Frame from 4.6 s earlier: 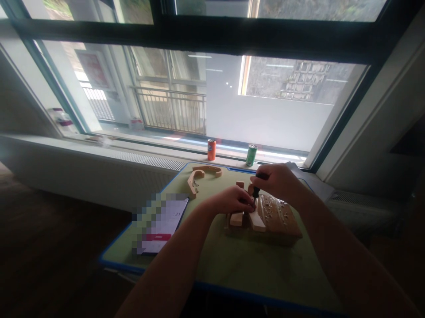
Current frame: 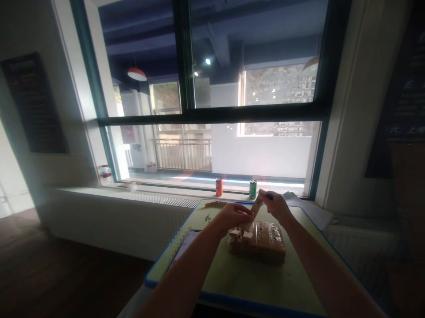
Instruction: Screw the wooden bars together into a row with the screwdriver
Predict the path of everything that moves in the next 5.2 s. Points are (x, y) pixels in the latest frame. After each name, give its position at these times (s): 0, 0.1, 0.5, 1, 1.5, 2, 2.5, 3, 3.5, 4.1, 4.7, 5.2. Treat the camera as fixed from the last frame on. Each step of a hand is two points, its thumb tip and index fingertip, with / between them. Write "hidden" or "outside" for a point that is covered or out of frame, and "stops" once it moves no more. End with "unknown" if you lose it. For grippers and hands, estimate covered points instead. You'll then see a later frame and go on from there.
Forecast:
black-handled screwdriver: (269, 197) (269, 202) (268, 215) (268, 217) (274, 216) (278, 218) (279, 218) (280, 217) (281, 217) (283, 214) (280, 213) (272, 218)
curved wooden bar: (254, 211) (257, 213) (259, 226) (261, 227) (261, 228) (261, 228) stops
small metal screw: hidden hidden hidden hidden hidden hidden hidden hidden hidden (228, 193) (264, 212) hidden
left hand: (252, 216)/(251, 215) (253, 216)/(254, 219) (243, 204)/(242, 204) (241, 207)/(242, 205) (221, 213)/(222, 212) (221, 223)/(220, 224) (224, 221)/(226, 223) (223, 222)/(223, 222) (224, 221)/(226, 223) (228, 195)/(228, 193) (262, 218)/(261, 221) (263, 219)/(262, 223)
right hand: (261, 197)/(262, 200) (261, 202)/(263, 206) (262, 217)/(263, 221) (262, 218)/(262, 220) (268, 217)/(265, 213) (276, 219)/(273, 216) (277, 218)/(275, 217) (278, 218)/(276, 217) (278, 218)/(277, 218) (279, 213)/(278, 212) (277, 212)/(274, 207) (265, 218)/(262, 208)

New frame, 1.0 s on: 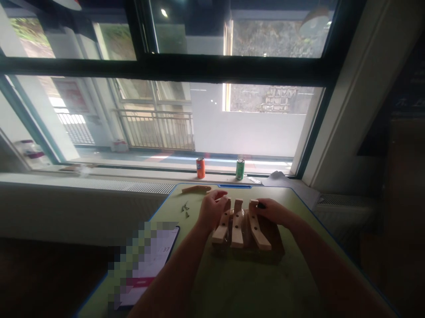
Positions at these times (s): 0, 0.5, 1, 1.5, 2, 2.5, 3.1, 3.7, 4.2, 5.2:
black-handled screwdriver: (261, 207) (268, 205) (271, 205) (272, 204) (273, 204) (275, 204) (278, 200) (276, 201) (267, 208) (262, 206)
small metal screw: hidden hidden hidden hidden hidden hidden (208, 179) (257, 202) hidden hidden
left hand: (227, 197)/(228, 193) (200, 203)/(202, 202) (201, 214)/(199, 214) (204, 213)/(207, 214) (203, 213)/(203, 213) (205, 212)/(208, 214) (208, 183)/(209, 179) (256, 211)/(253, 214) stops
right hand: (254, 209)/(253, 210) (262, 207)/(257, 201) (269, 207)/(265, 202) (270, 206)/(267, 203) (271, 205)/(268, 204) (271, 205)/(269, 205) (274, 200)/(272, 198) (272, 200)/(269, 194) (258, 209)/(254, 196) (256, 208)/(251, 201)

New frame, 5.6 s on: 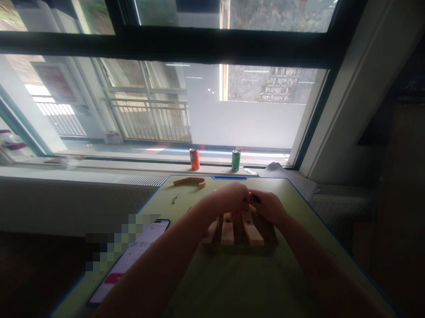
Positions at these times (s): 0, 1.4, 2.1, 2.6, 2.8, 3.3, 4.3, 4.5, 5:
black-handled screwdriver: (256, 199) (277, 177) (250, 185) (250, 184) (249, 185) (245, 187) (254, 186) (254, 186) (245, 185)
left hand: (247, 206)/(244, 212) (246, 222)/(243, 213) stops
right hand: (250, 201)/(244, 193) (273, 172)/(270, 155) (247, 180)/(249, 177) (246, 180)/(249, 177) (245, 181)/(248, 178) (248, 177)/(239, 168) (256, 177)/(254, 174) (257, 176)/(251, 171) (249, 177)/(243, 170)

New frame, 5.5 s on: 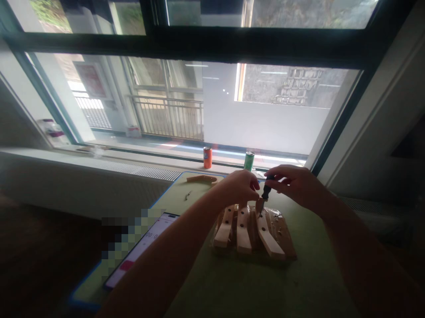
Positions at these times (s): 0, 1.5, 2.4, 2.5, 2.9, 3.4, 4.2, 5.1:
left hand: (261, 201)/(261, 195) (274, 202)/(267, 204) (275, 199)/(269, 196) (274, 200)/(270, 195) (275, 197)/(271, 195) (274, 199)/(268, 198) (271, 200)/(268, 197) (268, 196)/(269, 195)
right hand: (269, 184)/(265, 178) (270, 184)/(265, 180) (269, 185)/(268, 183) (270, 184)/(264, 180) (270, 185)/(265, 185) (267, 187)/(268, 185) (267, 189)/(270, 185) (269, 186)/(266, 184)

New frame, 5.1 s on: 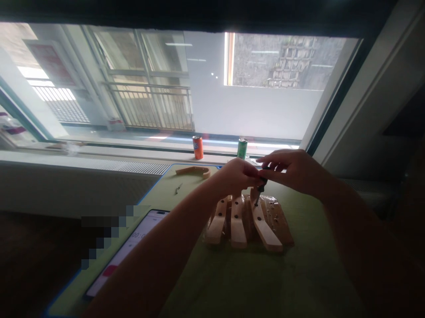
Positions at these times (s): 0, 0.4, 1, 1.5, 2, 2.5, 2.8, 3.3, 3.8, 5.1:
black-handled screwdriver: (261, 185) (259, 184) (262, 186) (299, 168) (294, 191) (279, 194) (286, 194) (289, 206) (300, 234) (296, 266)
left hand: (263, 184)/(263, 182) (263, 185)/(263, 183) (270, 188)/(271, 190) (228, 158)/(232, 151) (198, 172)/(206, 168) (194, 203)/(189, 203) (193, 195)/(191, 198) (261, 209)/(265, 213) (262, 217)/(269, 214) (257, 217)/(266, 215)
right hand: (264, 173)/(261, 171) (263, 171)/(262, 172) (264, 175)/(264, 177) (301, 138)/(297, 158) (307, 173)/(295, 182) (286, 187)/(279, 192) (294, 184)/(287, 190) (288, 185)/(285, 198) (278, 203)/(285, 217) (274, 236)/(288, 241)

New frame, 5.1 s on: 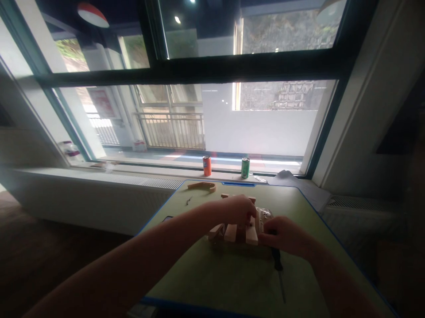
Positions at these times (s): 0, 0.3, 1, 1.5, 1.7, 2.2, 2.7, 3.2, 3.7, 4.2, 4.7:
black-handled screwdriver: (278, 263) (283, 241) (270, 189) (256, 198) (256, 196) (253, 198) (254, 199) (249, 201) (246, 200) (252, 200) (250, 203)
right hand: (260, 237)/(273, 244) (270, 212)/(281, 225) (268, 167)/(274, 180) (249, 180)/(259, 189) (250, 179)/(259, 187) (246, 182)/(257, 189) (253, 189)/(248, 183) (247, 193)/(247, 189) (243, 190)/(242, 186) (246, 192)/(254, 191) (248, 194)/(247, 195)

